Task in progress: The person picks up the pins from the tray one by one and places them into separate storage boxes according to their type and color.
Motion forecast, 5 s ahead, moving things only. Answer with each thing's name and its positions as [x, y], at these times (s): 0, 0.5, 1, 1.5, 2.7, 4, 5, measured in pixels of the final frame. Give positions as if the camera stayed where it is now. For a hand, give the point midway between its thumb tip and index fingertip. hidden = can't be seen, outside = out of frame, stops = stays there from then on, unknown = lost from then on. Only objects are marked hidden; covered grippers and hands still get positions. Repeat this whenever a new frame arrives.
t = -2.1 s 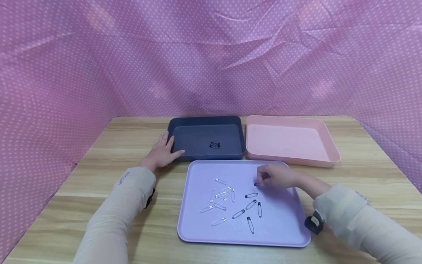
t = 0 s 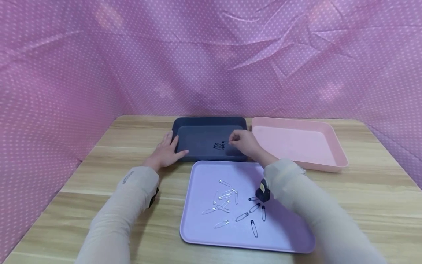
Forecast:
black safety pin: [227, 142] [222, 144] [220, 144] stops
right hand: [226, 143] [223, 142] [218, 142] [218, 141] [229, 145] [249, 177] [254, 198]

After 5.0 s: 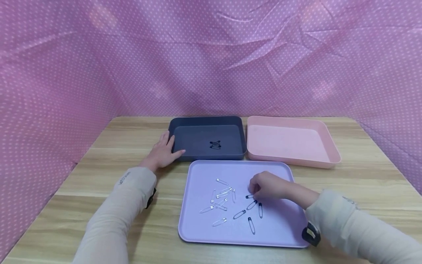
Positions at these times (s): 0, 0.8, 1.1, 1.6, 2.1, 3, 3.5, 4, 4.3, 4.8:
black safety pin: [251, 196] [249, 193] [246, 185] [237, 168] [229, 149] [217, 140] stops
right hand: [250, 195] [248, 194] [244, 187] [235, 169] [227, 151] [217, 140] [216, 139] [215, 137] [216, 137] [221, 141]

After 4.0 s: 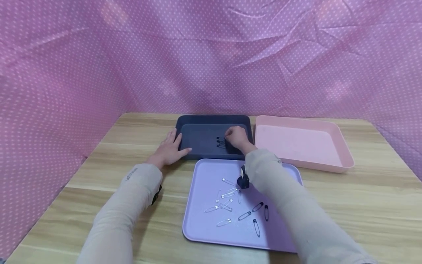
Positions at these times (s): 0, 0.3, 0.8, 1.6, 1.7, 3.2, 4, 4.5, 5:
black safety pin: [258, 207] [258, 207] [258, 207] [258, 207] [258, 207] [258, 209] [255, 199] [247, 177] [231, 153]
right hand: [223, 136] [224, 136] [229, 141] [242, 162] [244, 167] [257, 207] [257, 198] [246, 177] [231, 154]

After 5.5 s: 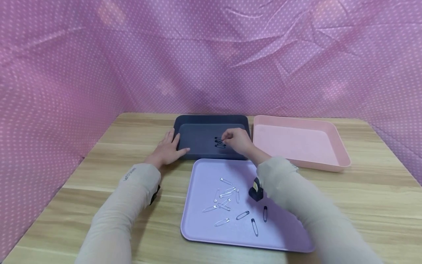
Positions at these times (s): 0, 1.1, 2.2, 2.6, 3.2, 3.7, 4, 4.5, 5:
black safety pin: [220, 142] [210, 143] stops
right hand: [220, 141] [211, 140] [218, 144] [223, 150] [238, 162] [251, 178] [254, 192] [261, 206] [264, 214]

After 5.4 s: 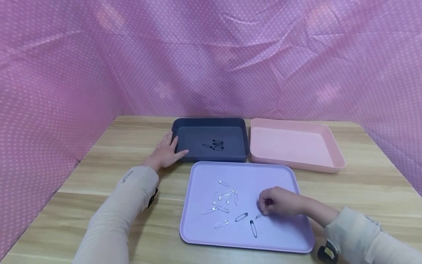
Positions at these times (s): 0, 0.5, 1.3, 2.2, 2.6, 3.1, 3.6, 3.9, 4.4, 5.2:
black safety pin: [260, 216] [247, 188] [227, 156] [213, 138] [211, 140] [212, 142] [213, 141] [213, 141] hidden hidden
right hand: [261, 212] [248, 187] [227, 155] [214, 139] [212, 141] [214, 141] [214, 140] [215, 140] [225, 151] [239, 182]

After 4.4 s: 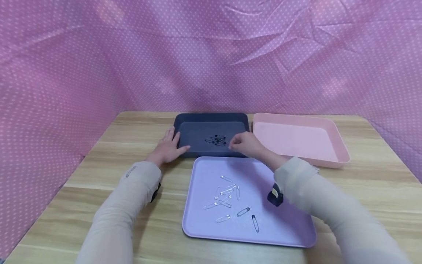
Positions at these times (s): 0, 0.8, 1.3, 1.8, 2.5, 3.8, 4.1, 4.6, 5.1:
black safety pin: [243, 212] [243, 212] [243, 212] [243, 211] [243, 209] [225, 144] [220, 137] [215, 134] [212, 136]
right hand: [227, 147] [241, 179] [244, 199] [243, 210] [245, 207] [225, 143] [220, 136] [216, 132] [213, 134]

